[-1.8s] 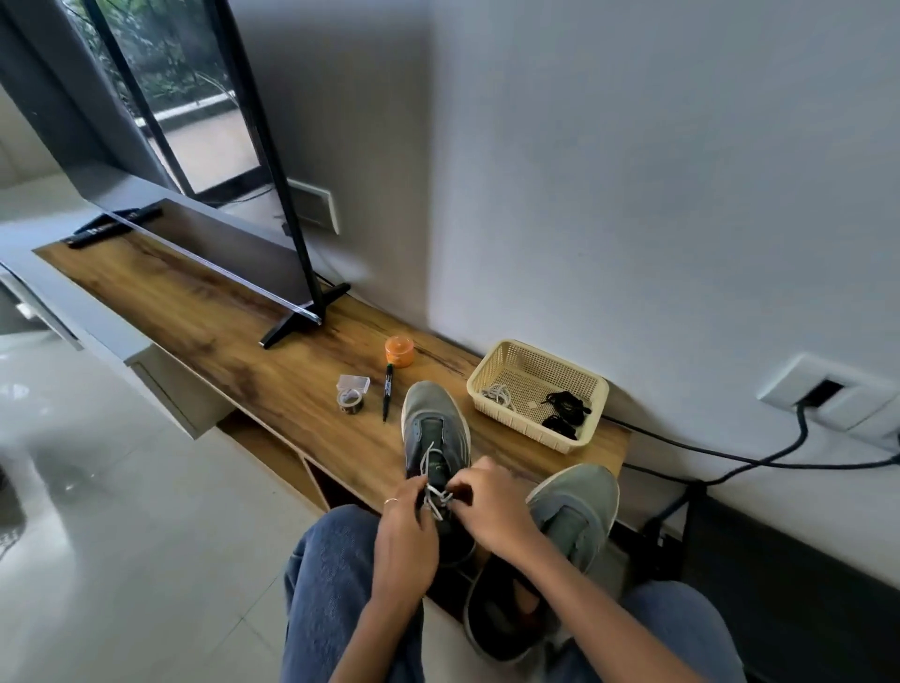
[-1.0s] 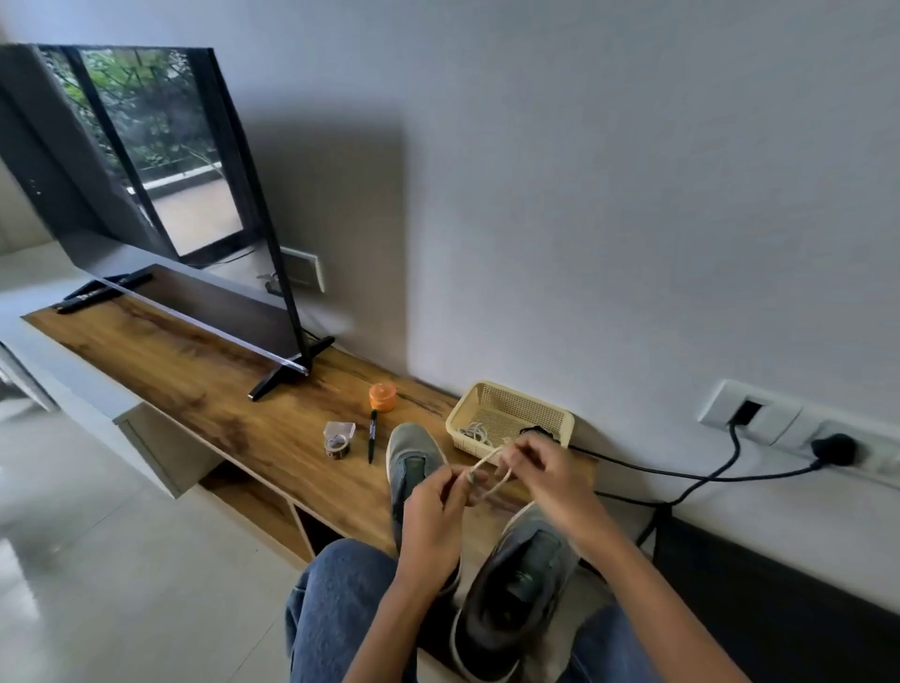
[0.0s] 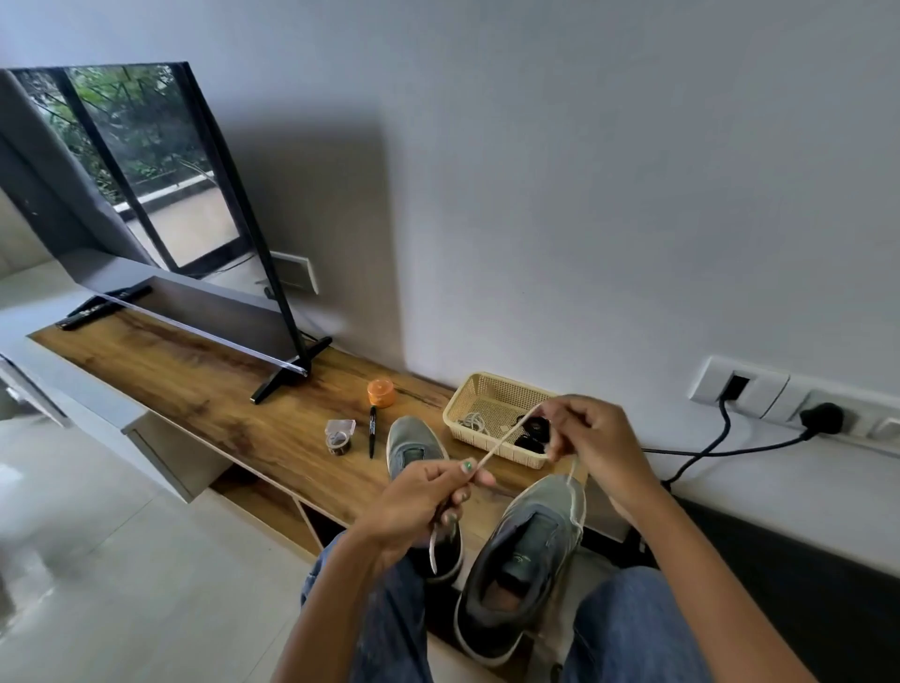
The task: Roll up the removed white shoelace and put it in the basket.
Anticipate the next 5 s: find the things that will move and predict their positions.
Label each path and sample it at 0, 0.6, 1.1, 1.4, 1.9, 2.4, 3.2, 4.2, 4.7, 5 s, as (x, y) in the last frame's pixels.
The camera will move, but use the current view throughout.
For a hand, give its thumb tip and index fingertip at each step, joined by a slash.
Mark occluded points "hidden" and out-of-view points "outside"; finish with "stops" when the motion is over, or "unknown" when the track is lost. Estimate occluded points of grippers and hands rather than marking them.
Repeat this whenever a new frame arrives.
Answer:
white shoelace: (509, 435) (485, 471) (511, 492) (473, 469) (483, 487) (486, 500) (485, 490) (481, 504) (497, 504) (502, 512)
left hand: (474, 461)/(495, 482) (464, 433)/(481, 411) (508, 511)/(539, 501) (467, 443)/(497, 431) (481, 448)/(514, 466) (476, 460)/(513, 506) (472, 444)/(500, 484) (474, 449)/(496, 520) (499, 474)/(517, 514) (506, 470)/(523, 505)
right hand: (545, 407)/(531, 416) (540, 554)/(544, 566) (515, 431)/(526, 453) (483, 518)/(488, 551) (507, 439)/(517, 475) (498, 436)/(506, 465) (505, 430)/(514, 467) (475, 503)/(485, 501) (488, 506)/(501, 500) (490, 500)/(502, 498)

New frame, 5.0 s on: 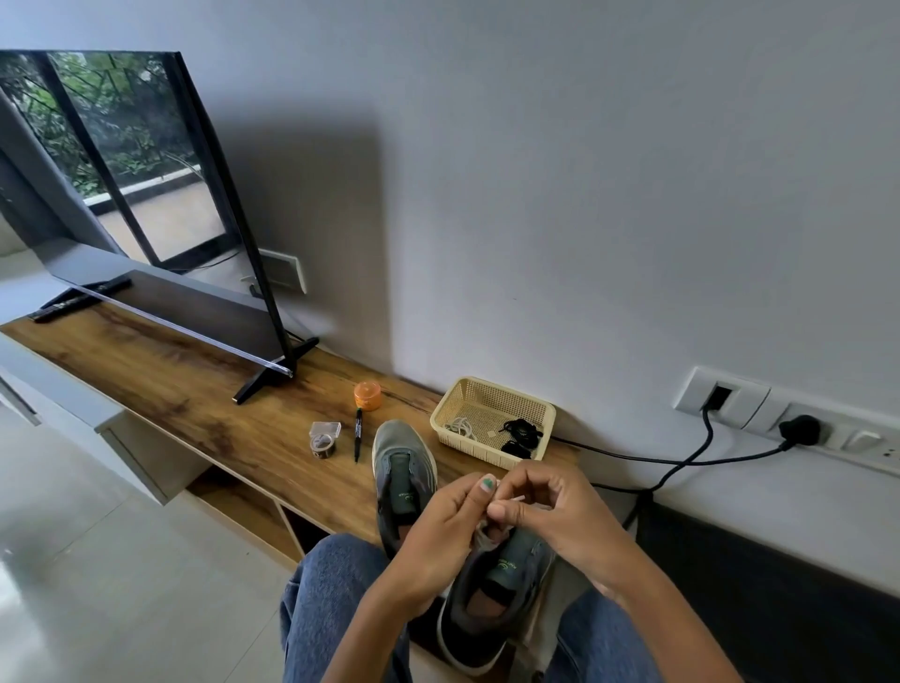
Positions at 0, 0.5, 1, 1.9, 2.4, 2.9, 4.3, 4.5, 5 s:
left hand: (496, 477)/(512, 513) (490, 470)/(500, 511) (496, 497)/(505, 528) (481, 489)/(487, 522) (484, 487)/(485, 515) (487, 497)/(505, 516) (500, 491)/(508, 529) (504, 494)/(513, 533) (497, 492)/(509, 525)
right hand: (480, 507)/(492, 506) (489, 496)/(498, 501) (497, 494)/(508, 498) (505, 517)/(499, 508) (497, 510)/(488, 518) (497, 507)/(492, 509) (533, 464)/(531, 471) (504, 483)/(504, 487) (509, 484)/(502, 503)

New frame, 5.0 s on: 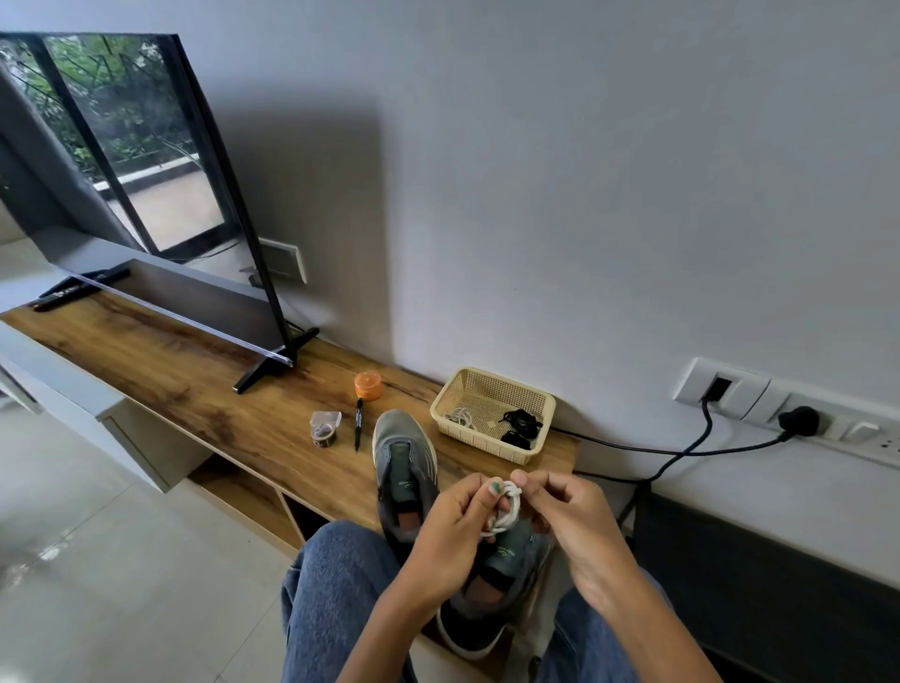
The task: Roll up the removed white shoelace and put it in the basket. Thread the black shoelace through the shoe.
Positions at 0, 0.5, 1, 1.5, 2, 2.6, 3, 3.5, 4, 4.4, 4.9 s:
white shoelace: (503, 507) (498, 504) (502, 495) (490, 433) (476, 407) (480, 405) (471, 405) stops
black shoelace: (516, 439) (516, 439) (516, 439) (516, 439) (516, 439) (516, 439) (516, 439) (505, 436) (526, 409) (530, 479) (519, 490)
left hand: (497, 479)/(509, 512) (494, 478)/(505, 499) (492, 482)/(503, 482) (483, 421)/(478, 411) (464, 391)/(467, 387) (482, 395)/(484, 382) (510, 474)/(507, 457) (505, 476)/(505, 464) (521, 430)/(500, 407) (516, 461)/(525, 458) (498, 471)/(512, 472)
right hand: (509, 471)/(502, 490) (498, 496)/(497, 487) (515, 492)/(515, 482) (502, 426)/(506, 425) (486, 404)/(489, 403) (536, 395)/(526, 392) (516, 434)/(510, 430) (517, 427)/(514, 430) (538, 402)/(534, 396) (531, 467)/(542, 459) (573, 472)/(573, 515)

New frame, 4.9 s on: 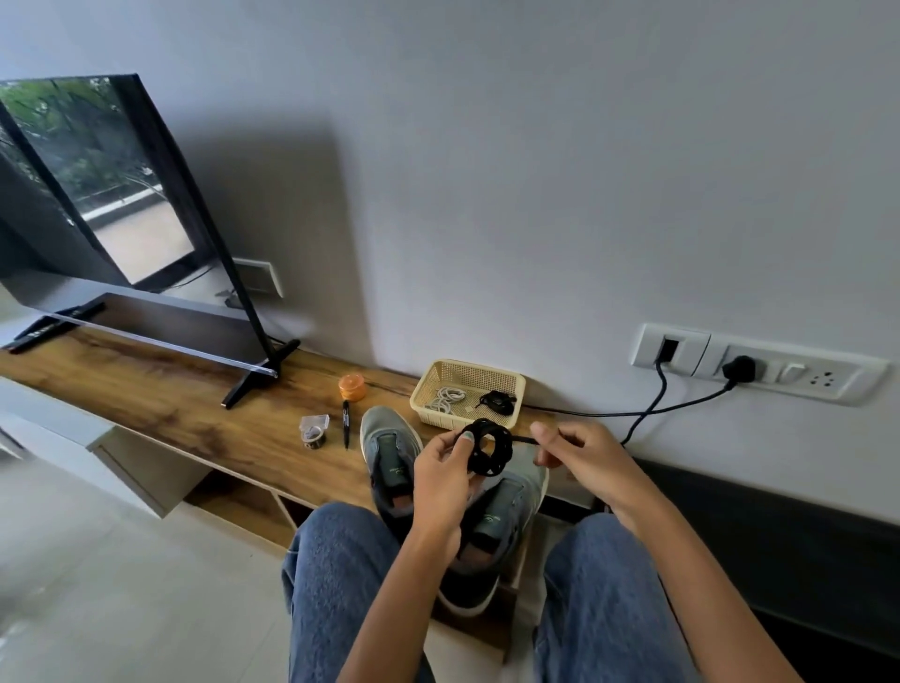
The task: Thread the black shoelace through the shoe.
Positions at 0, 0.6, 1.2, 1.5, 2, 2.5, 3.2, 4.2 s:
black shoelace: (487, 446) (506, 448) (522, 440) (526, 432) (508, 437) (490, 430) (486, 447) (502, 472)
left hand: (469, 436)/(481, 435) (496, 437)/(507, 441) (458, 427)/(473, 444) (447, 429)/(452, 450) (491, 434)/(499, 428) (436, 416)/(454, 429) (448, 411)/(465, 418) (480, 424)/(503, 448)
right hand: (531, 424)/(535, 463) (505, 446)/(505, 441) (529, 442)/(529, 431) (539, 432)/(538, 428) (518, 425)/(500, 423) (584, 431)/(572, 428) (530, 432)/(528, 418) (525, 427)/(518, 423)

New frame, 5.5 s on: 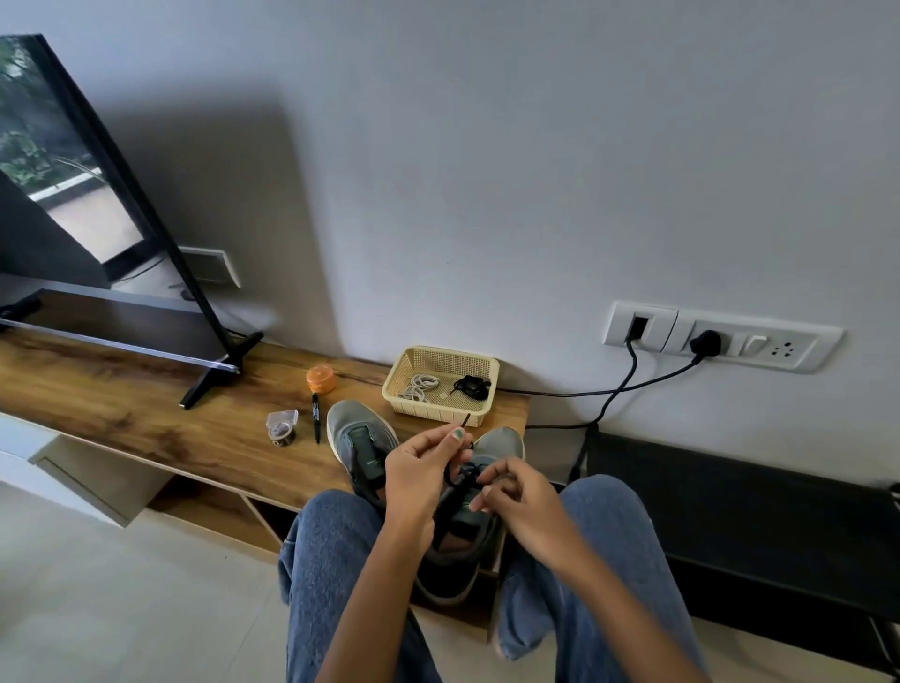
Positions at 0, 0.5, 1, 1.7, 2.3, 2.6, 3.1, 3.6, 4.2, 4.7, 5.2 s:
black shoelace: (461, 486) (460, 454) (433, 450) (392, 474) (400, 481) (404, 482) (404, 484) (407, 484) (407, 482) (492, 453) (482, 462)
grey sneaker: (468, 524) (468, 524) (469, 506) (474, 504) (478, 514) stops
left hand: (461, 435)/(462, 428) (387, 391)/(389, 387) (330, 285)/(326, 280) (471, 449)/(469, 453) (479, 455)/(476, 459) (481, 454)/(480, 459) (479, 459)/(480, 464) (481, 458)/(482, 464) (487, 461)/(483, 461) stops
right hand: (485, 486)/(479, 482) (521, 480)/(511, 487) (480, 508)/(492, 493) (484, 461)/(488, 464) (498, 468)/(487, 459) (501, 469)/(489, 457) (499, 469)/(486, 460) (492, 464)/(485, 459) (504, 451)/(499, 457) (562, 404)/(551, 398) (495, 458)/(498, 461)

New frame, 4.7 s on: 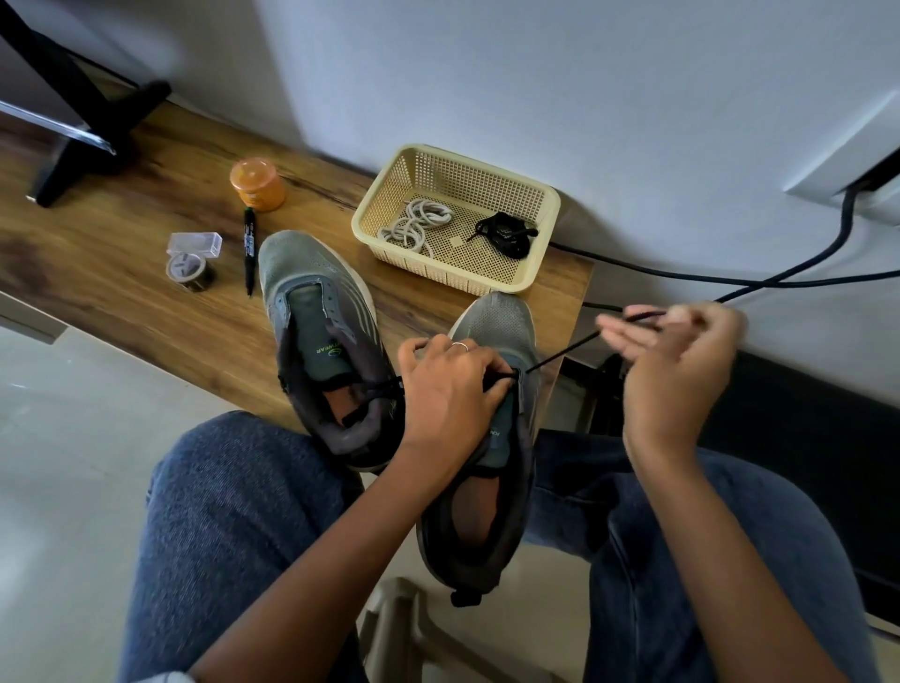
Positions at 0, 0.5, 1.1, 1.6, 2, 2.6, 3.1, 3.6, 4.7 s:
black shoelace: (527, 370) (505, 374) (508, 373) (510, 375) (537, 368) (507, 365) (543, 362) (552, 358) (530, 301)
left hand: (511, 374)/(502, 373) (513, 366)/(501, 364) (511, 368)/(497, 361) (510, 369)/(501, 362) (510, 350)/(499, 352) (489, 334)/(476, 338) (518, 379)/(492, 363) (509, 338)/(491, 347) (508, 308)/(511, 316)
right hand: (691, 312)/(677, 300) (528, 372)/(533, 375) (523, 365)/(517, 342) (542, 365)/(538, 373) (552, 335)/(549, 322) (536, 360)/(534, 366) (631, 309)/(620, 309) (642, 300)/(647, 280) (568, 297)/(548, 289)

